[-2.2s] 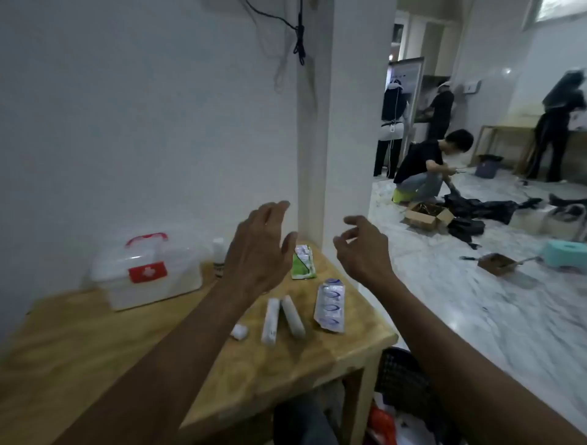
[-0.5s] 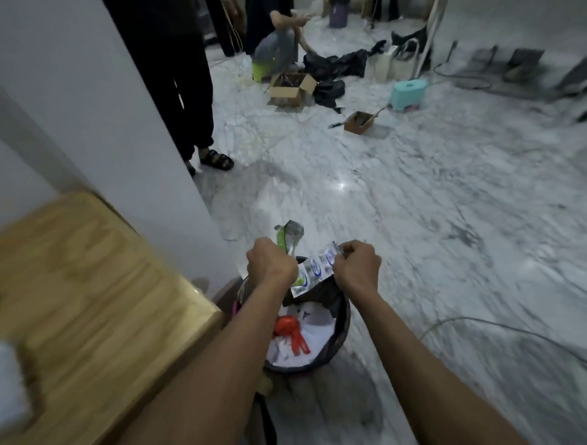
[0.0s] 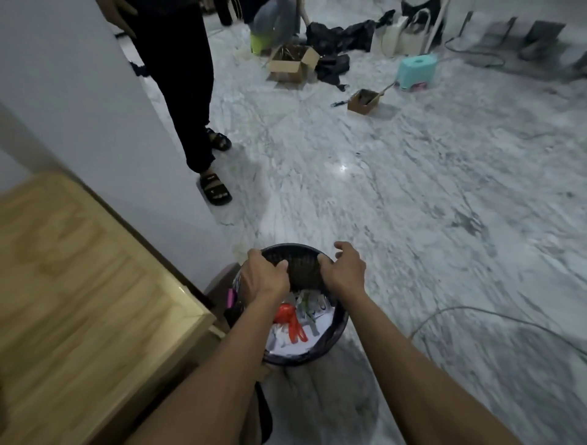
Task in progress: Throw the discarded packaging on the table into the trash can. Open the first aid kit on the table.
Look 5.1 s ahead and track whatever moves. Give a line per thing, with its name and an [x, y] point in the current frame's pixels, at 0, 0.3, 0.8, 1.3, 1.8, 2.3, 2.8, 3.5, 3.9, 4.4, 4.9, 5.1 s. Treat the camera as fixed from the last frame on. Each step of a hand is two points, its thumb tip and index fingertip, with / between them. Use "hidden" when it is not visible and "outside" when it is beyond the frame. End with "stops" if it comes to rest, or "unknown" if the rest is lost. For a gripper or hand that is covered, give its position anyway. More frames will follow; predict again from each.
left hand: [283, 259]/[261, 255] [282, 241]/[255, 232] [103, 195]/[78, 170] unknown
right hand: [321, 253]/[337, 243] [320, 236]/[335, 223] [177, 162]/[197, 138] unknown

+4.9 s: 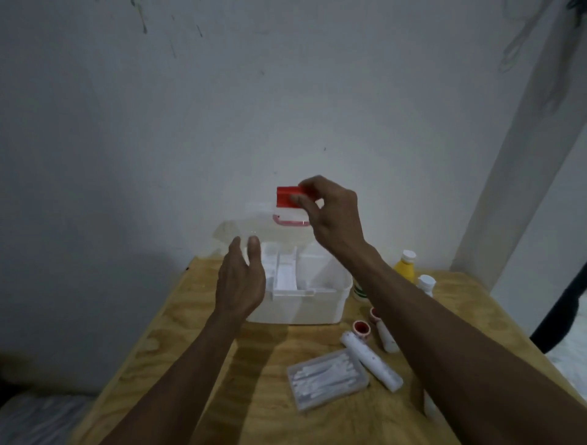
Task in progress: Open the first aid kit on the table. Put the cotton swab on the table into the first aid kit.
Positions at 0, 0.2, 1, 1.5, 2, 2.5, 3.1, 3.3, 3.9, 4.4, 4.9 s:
clear box of cotton swabs: [327, 378] [327, 378] [327, 378] [327, 378] [327, 378] [318, 379] [330, 241] [323, 263] [308, 273] [309, 275] hidden
left hand: [254, 238]/[239, 236] [279, 249]/[253, 236] [283, 257]/[257, 241] [283, 258]/[258, 242] [284, 258]/[261, 249] [282, 259]/[260, 245] stops
right hand: [296, 195]/[301, 188] [297, 172]/[304, 163] [307, 182]/[310, 164] [314, 185]/[319, 166] [333, 313]/[327, 292] [314, 398]/[293, 351] [321, 218]/[330, 199] [307, 240]/[320, 224] [303, 280]/[314, 264] [309, 249]/[310, 262] [296, 242]/[299, 257]

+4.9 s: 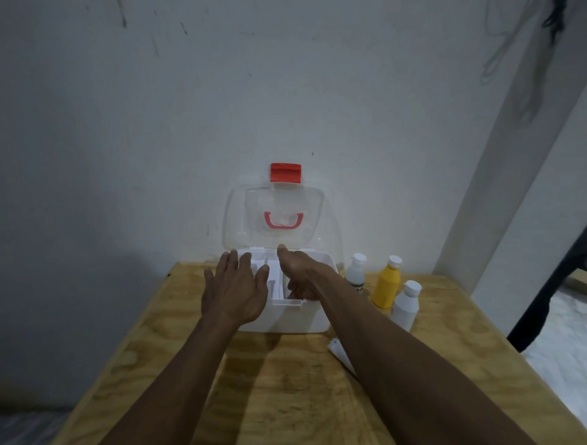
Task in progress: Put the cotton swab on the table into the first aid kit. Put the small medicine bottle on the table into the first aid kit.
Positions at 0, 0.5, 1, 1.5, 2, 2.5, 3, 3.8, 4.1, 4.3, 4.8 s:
small red and white tape roll: [349, 336] [349, 336] [349, 336] [349, 336] [355, 332] [362, 328] [240, 260] [241, 266] stops
small red and white tape roll: [363, 320] [363, 320] [363, 320] [363, 320] [361, 319] [367, 300] [277, 250] [252, 258] [256, 261] stops
left hand: [264, 267]/[248, 252] [264, 266]/[248, 251] [263, 266]/[247, 252] [342, 311]/[338, 298] [360, 338]/[354, 346] [368, 334]/[367, 333] [245, 260]/[238, 258] [246, 261]/[239, 265] [245, 261]/[238, 259] [263, 259]/[255, 253] [387, 328]/[375, 313]
right hand: [283, 247]/[286, 263] [275, 248]/[269, 266] [287, 244]/[290, 260] [374, 299]/[368, 297] [367, 314]/[371, 314] [367, 300]/[368, 300] [272, 249]/[275, 248] [249, 260]/[252, 254] [264, 254]/[261, 248] [298, 255]/[293, 247] [419, 352]/[424, 335]

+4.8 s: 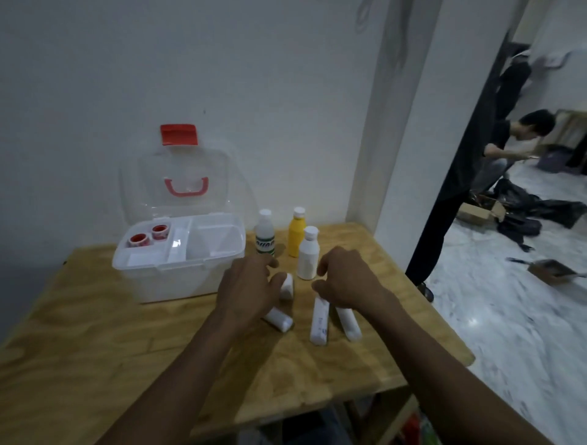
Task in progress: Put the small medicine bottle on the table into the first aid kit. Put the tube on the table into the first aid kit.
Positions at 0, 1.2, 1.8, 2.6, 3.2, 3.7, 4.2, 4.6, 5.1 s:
short white gauze roll: [287, 286] [150, 238] hidden hidden [137, 256] stops
long white wrapped tube: [320, 318] [199, 235] [171, 248] [175, 244] stops
long white wrapped tube: [348, 321] [348, 321] [348, 321] [348, 321] [348, 321] [330, 313] [258, 244] [215, 215] [211, 239]
long white wrapped tube: [276, 317] [276, 317] [276, 317] [276, 317] [276, 317] [267, 310] [217, 242] [200, 222] [204, 241]
left hand: [286, 270]/[278, 260] [156, 235]/[145, 222] [146, 245]/[142, 230] [170, 226]/[160, 223] [277, 286]/[245, 293] [279, 297]/[260, 275] [224, 236]/[209, 212] [204, 215]/[192, 191] [207, 242]/[204, 229]
right hand: [315, 286]/[321, 271] [190, 221]/[205, 205] [168, 229]/[177, 222] [206, 222]/[210, 210] [324, 287]/[335, 270] [310, 291]/[321, 275] [251, 218]/[254, 205] [213, 200]/[215, 184] [210, 245]/[209, 228]

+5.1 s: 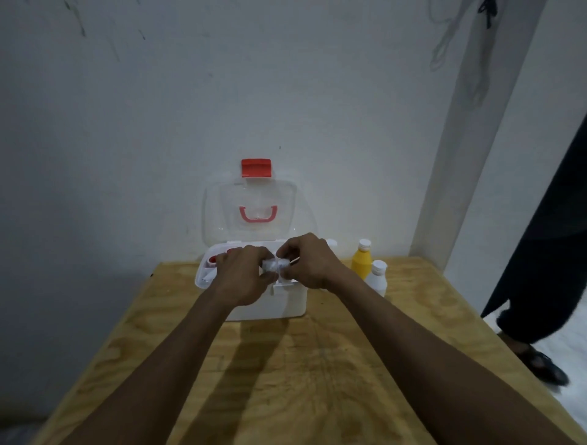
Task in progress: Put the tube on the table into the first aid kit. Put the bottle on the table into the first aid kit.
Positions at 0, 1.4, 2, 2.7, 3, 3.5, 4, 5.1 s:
long white wrapped tube: [283, 267] [277, 278] stops
long white wrapped tube: [270, 266] hidden [262, 278] stops
white bottle with green label: [329, 272] [329, 272] [329, 272] [342, 269] [322, 234] [270, 242] [272, 263] [270, 260]
plain white bottle: [376, 279] [376, 279] [376, 279] [378, 286] [354, 245] [295, 249] [293, 267] [294, 267]
left hand: [277, 269]/[274, 256] [272, 258]/[275, 248] [340, 251]/[333, 223] [340, 251]/[337, 240] [317, 213]/[315, 199] [267, 224]/[266, 214] [274, 253]/[274, 246] [245, 248]/[231, 234]
right hand: [280, 272]/[279, 255] [298, 259]/[288, 243] [370, 261]/[374, 245] [374, 263]/[379, 253] [350, 220]/[360, 204] [286, 228]/[295, 212] [285, 262]/[289, 243] [345, 231]/[344, 215]

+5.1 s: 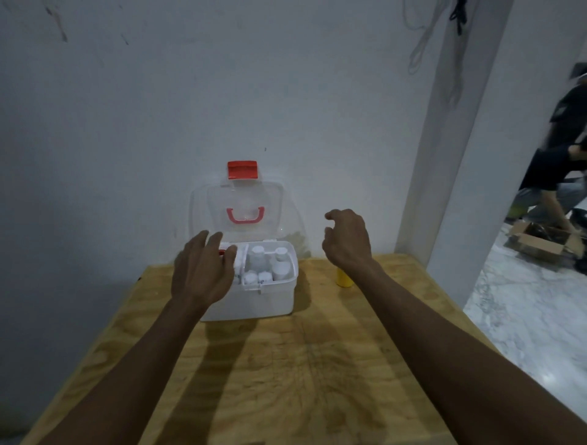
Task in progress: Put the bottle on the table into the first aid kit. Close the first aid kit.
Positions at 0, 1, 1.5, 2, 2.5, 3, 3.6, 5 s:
yellow bottle with white cap: [344, 275] [274, 216] [269, 248] [269, 254] [269, 254] [269, 254] [269, 254] hidden
left hand: [231, 248]/[218, 236] [234, 260]/[226, 252] [233, 260]/[225, 252] [234, 261]/[226, 252] [233, 261]/[226, 253] [232, 261]/[226, 251] [232, 259]/[226, 251] [219, 261]/[215, 245]
right hand: [330, 230]/[329, 214] [283, 187]/[280, 176] [266, 238]/[267, 219] [266, 245]/[268, 228] [267, 186]/[267, 171] [249, 172]/[260, 164] [248, 171]/[250, 173] [248, 278]/[254, 260]

